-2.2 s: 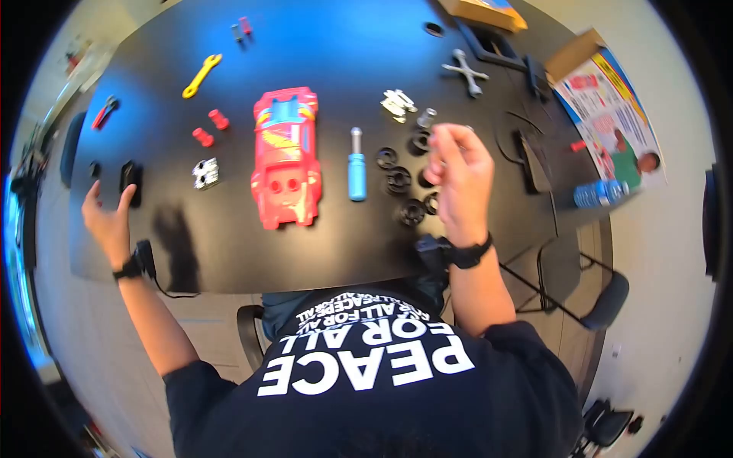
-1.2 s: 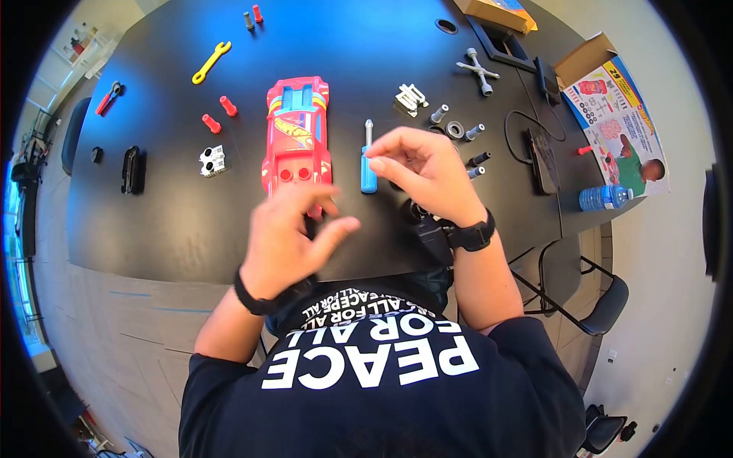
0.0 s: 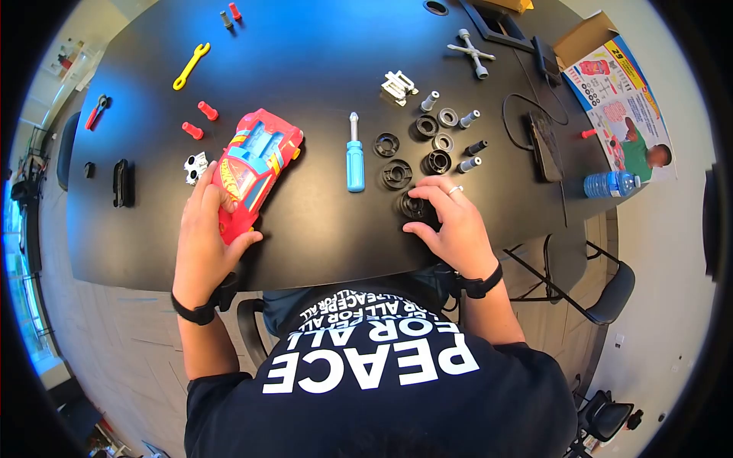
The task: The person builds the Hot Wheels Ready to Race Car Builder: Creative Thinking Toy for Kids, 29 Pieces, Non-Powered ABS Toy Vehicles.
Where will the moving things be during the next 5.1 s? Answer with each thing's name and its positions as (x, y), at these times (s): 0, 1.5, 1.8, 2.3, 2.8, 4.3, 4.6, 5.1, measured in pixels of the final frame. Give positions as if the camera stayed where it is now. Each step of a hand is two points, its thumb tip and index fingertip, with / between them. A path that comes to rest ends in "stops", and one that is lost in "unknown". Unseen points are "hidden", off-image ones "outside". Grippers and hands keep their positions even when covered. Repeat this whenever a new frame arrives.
red toy car body: (252, 169) (280, 185) (285, 187) (293, 199) (306, 212) (298, 207) (293, 204) (283, 196)
black tire: (415, 206) (288, 235) (283, 238) (280, 262) (287, 278) (359, 186) (363, 187) (394, 180)
black tire: (396, 174) (396, 174) (396, 174) (395, 175) (364, 165) (342, 141) (346, 148) (393, 167)
left hand: (250, 234)/(226, 204) (285, 248)/(254, 172) (277, 256)/(259, 170) (271, 280)/(265, 179) (277, 297)/(273, 187) (278, 277)/(272, 186) (270, 274)/(269, 183) (275, 264)/(255, 180)
right hand: (410, 224)/(415, 190) (433, 192)/(445, 162) (393, 203)/(401, 156) (395, 196)/(400, 151) (367, 194)/(378, 134) (355, 213)/(350, 161) (357, 219)/(354, 160) (380, 199)/(388, 156)

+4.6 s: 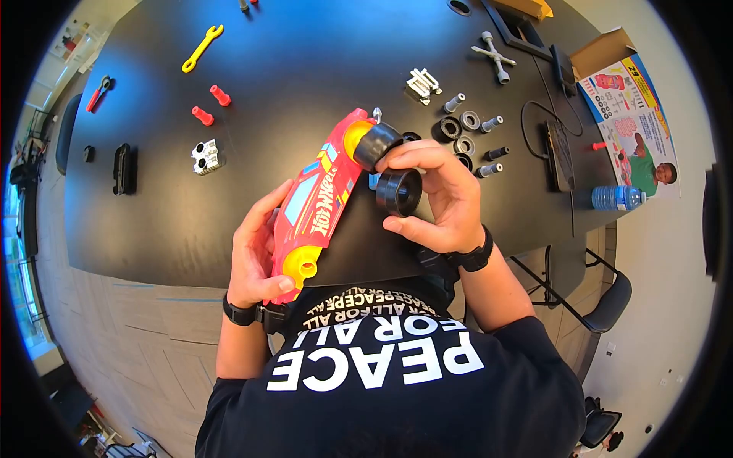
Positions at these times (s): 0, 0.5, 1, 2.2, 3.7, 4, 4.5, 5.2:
red toy car body: (317, 203) (307, 193) (318, 190) (310, 188) (311, 186) (310, 186) (309, 186) (317, 193)
black tire: (399, 191) (424, 183) (342, 252) (315, 242) (313, 242) (313, 243) (313, 243) (323, 248)
black tire: (377, 147) (418, 168) stops
black wheel rim: (458, 196) (458, 196) (458, 196) (366, 233) (316, 242) (316, 243) (316, 243) (324, 249)
black bolt: (496, 153) (496, 153) (496, 153) (496, 153) (496, 153) (496, 153) (496, 151) (332, 259)
left hand: (293, 277)/(288, 177) (297, 267)/(273, 174) (319, 262)/(285, 170) (302, 253)/(276, 165) (301, 256)/(276, 167) (301, 256)/(275, 167) (301, 256)/(275, 167) (320, 265)/(284, 175)
right hand: (386, 222)/(390, 161) (406, 202)/(417, 158) (347, 273)/(335, 228) (366, 233)/(354, 204) (501, 163)/(512, 146) (483, 173)/(496, 154) (494, 165)/(495, 152) (348, 241)/(333, 244)

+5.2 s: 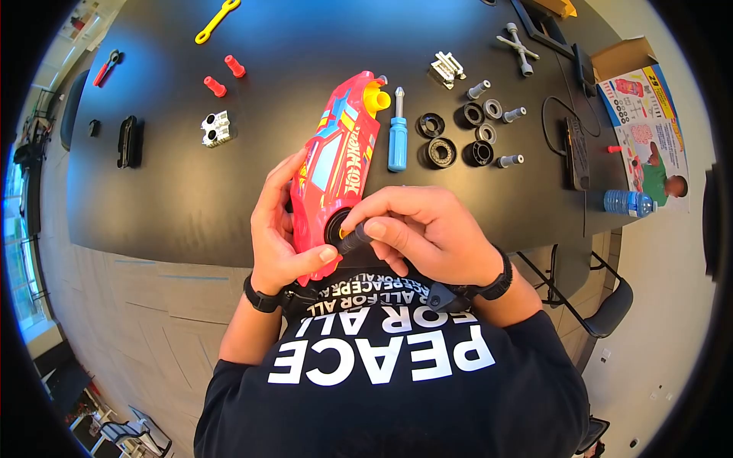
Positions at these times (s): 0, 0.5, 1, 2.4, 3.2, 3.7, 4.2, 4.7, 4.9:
black tire: (339, 228) (339, 227) (338, 225) (336, 227) (336, 247) (336, 248) (336, 248) (336, 253) (335, 255)
black tire: (479, 153) (479, 153) (479, 153) (479, 155) (388, 116) (388, 117) (388, 118) (386, 123) (385, 126)
black wheel rim: (342, 229) (343, 228) (340, 226) (338, 228) (338, 250) (338, 250) (338, 251) (338, 256) (337, 258)
gray wheel rim: (486, 134) (486, 134) (486, 134) (486, 134) (486, 133) (487, 133) (473, 140) (418, 124) (412, 126)
black bolt: (354, 240) (348, 230) (344, 229) (341, 231) (340, 253) (341, 254) (341, 256) (341, 262) (341, 265)
left hand: (335, 246)/(301, 149) (333, 241)/(299, 143) (329, 241)/(298, 143) (326, 243)/(297, 145) (322, 263)/(305, 158) unknown
right hand: (368, 222)/(353, 225) (350, 230)/(354, 220) (448, 184)/(475, 207) (474, 171)/(483, 133) (406, 145)/(423, 78) (474, 145)/(490, 117) (475, 136)/(475, 116) (428, 118)/(426, 103) (418, 117)/(422, 105)

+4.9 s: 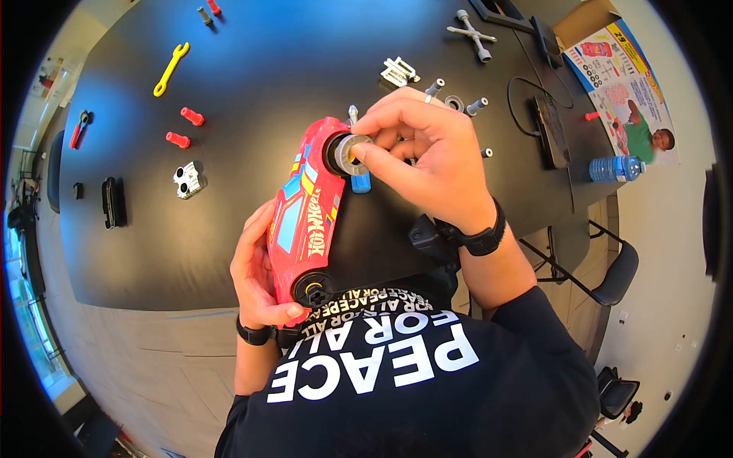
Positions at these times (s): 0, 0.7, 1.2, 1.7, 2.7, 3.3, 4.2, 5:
black tire: (337, 153) (338, 155) (339, 156) (338, 155) (343, 152) (344, 156) (343, 154) (315, 138)
gray wheel rim: (355, 155) (348, 154) (345, 155) (343, 154) (346, 152) (348, 155) (348, 154) (321, 137)
black bolt: (317, 298) (317, 298) (317, 298) (315, 297) (317, 295) (324, 295) (323, 294) (312, 284)
gray bolt: (487, 153) (487, 153) (487, 153) (487, 153) (480, 155) (369, 160) (352, 154) (323, 137)
right hand: (361, 143)/(363, 129) (353, 171)/(344, 136) (357, 173)/(335, 139) (350, 175)/(331, 139) (468, 157)/(474, 139) (354, 172)/(375, 152) (384, 159)/(410, 174) (384, 202)/(376, 177)

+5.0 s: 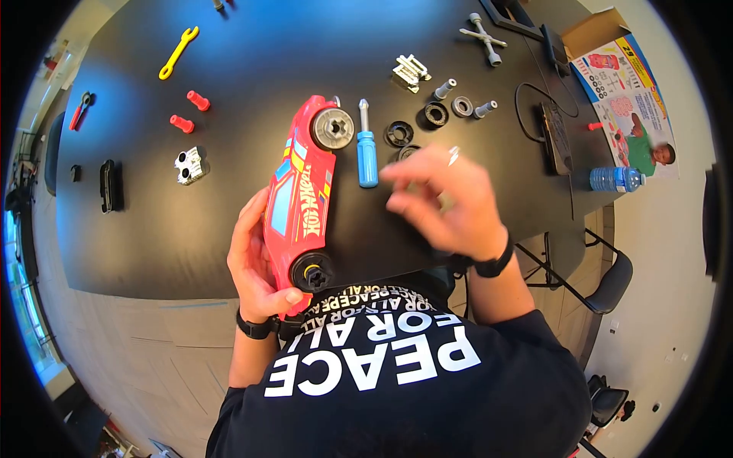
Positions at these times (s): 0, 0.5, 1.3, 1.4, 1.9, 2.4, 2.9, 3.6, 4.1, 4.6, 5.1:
red toy car body: (301, 200) (299, 203) (282, 197) (283, 197) (306, 199) (308, 198) (280, 187) (282, 188) (286, 187) (261, 205) (320, 251)
blue-handled screwdriver: (366, 150) (366, 150) (371, 129) (416, 106) (431, 143) (429, 152) (398, 244) (400, 243) (398, 247) (394, 235) (436, 232)
black tire: (310, 271) (312, 268) (306, 265) (308, 266) (334, 273) (339, 267) (329, 243) (330, 243) (335, 241) (305, 300) hidden
black tire: (329, 128) (327, 125) (298, 120) (303, 122) (351, 140) (357, 138) (312, 116) (314, 116) (321, 117) (158, 212) hidden
black wheel rim: (313, 274) (315, 270) (308, 267) (311, 268) (337, 274) (342, 268) (333, 243) (335, 243) (338, 241) hidden hidden
gray wheel rim: (333, 128) (332, 124) (302, 120) (308, 122) (356, 139) (360, 138) (316, 115) (319, 116) (326, 116) (149, 230) hidden
black bolt: (316, 277) (316, 273) (311, 269) (315, 270) (341, 276) (346, 269) (338, 242) (338, 243) (343, 242) hidden hidden
gray bolt: (336, 128) (333, 125) (301, 120) (308, 122) (353, 142) (363, 140) (319, 115) (322, 116) (328, 117) hidden hidden
left hand: (303, 292)/(265, 189) (303, 288)/(263, 187) (298, 285)/(241, 191) (306, 288)/(245, 192) (334, 288)/(277, 202) (339, 282)/(283, 202) (333, 259)/(257, 194) (335, 259)/(260, 195) (339, 257)/(265, 194) (294, 290)/(256, 206) (292, 297)/(260, 244)
right hand: (394, 197)/(388, 171) (348, 304)/(356, 287) (392, 151)/(395, 121) (448, 126)/(447, 102) (463, 145)/(463, 125) (426, 165)/(435, 139) (406, 247)/(387, 230) (393, 250)/(400, 220) (388, 259)/(400, 234) (363, 256)/(350, 218) (402, 237)/(389, 193)

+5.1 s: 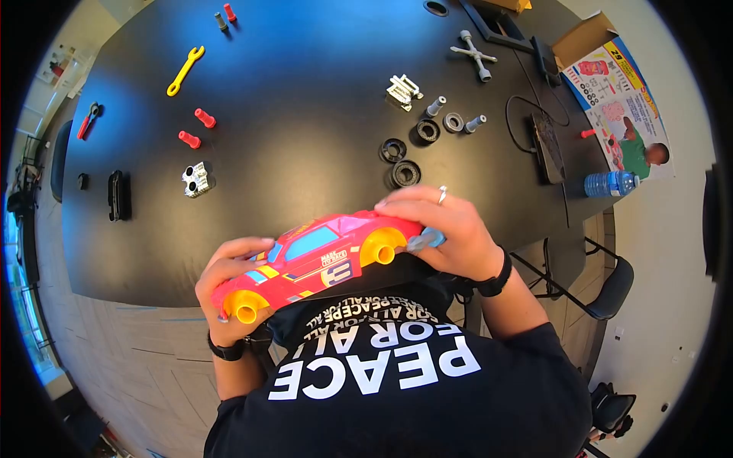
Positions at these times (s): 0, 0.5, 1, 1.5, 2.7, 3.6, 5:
red toy car body: (318, 259) (285, 232) (296, 245) (286, 236) (293, 242) (281, 233) (296, 232)
blue-handled screwdriver: (426, 239) (451, 185) (387, 229) (397, 158) (395, 202) (504, 121) (419, 197)
black tire: (404, 174) (406, 175) (351, 221) (334, 211) (347, 212) (329, 203) (345, 194)
black wheel rim: (393, 150) (393, 150) (393, 150) (387, 160) (349, 215) (331, 204) (348, 194)
gray bolt: (475, 123) (475, 123) (475, 123) (475, 123) (475, 123) (484, 119) (358, 194)
left hand: (292, 303)/(262, 252) (265, 275)/(231, 257) (280, 284)/(247, 265) (272, 279)/(234, 260) (282, 280)/(246, 260) (270, 276)/(235, 261) (294, 281)/(263, 261)
right hand: (395, 246)/(381, 203) (404, 196)/(415, 140) (359, 256)/(341, 190) (390, 170)/(386, 136) (365, 223)/(352, 176) (472, 124)/(479, 117) (418, 209)/(412, 170)

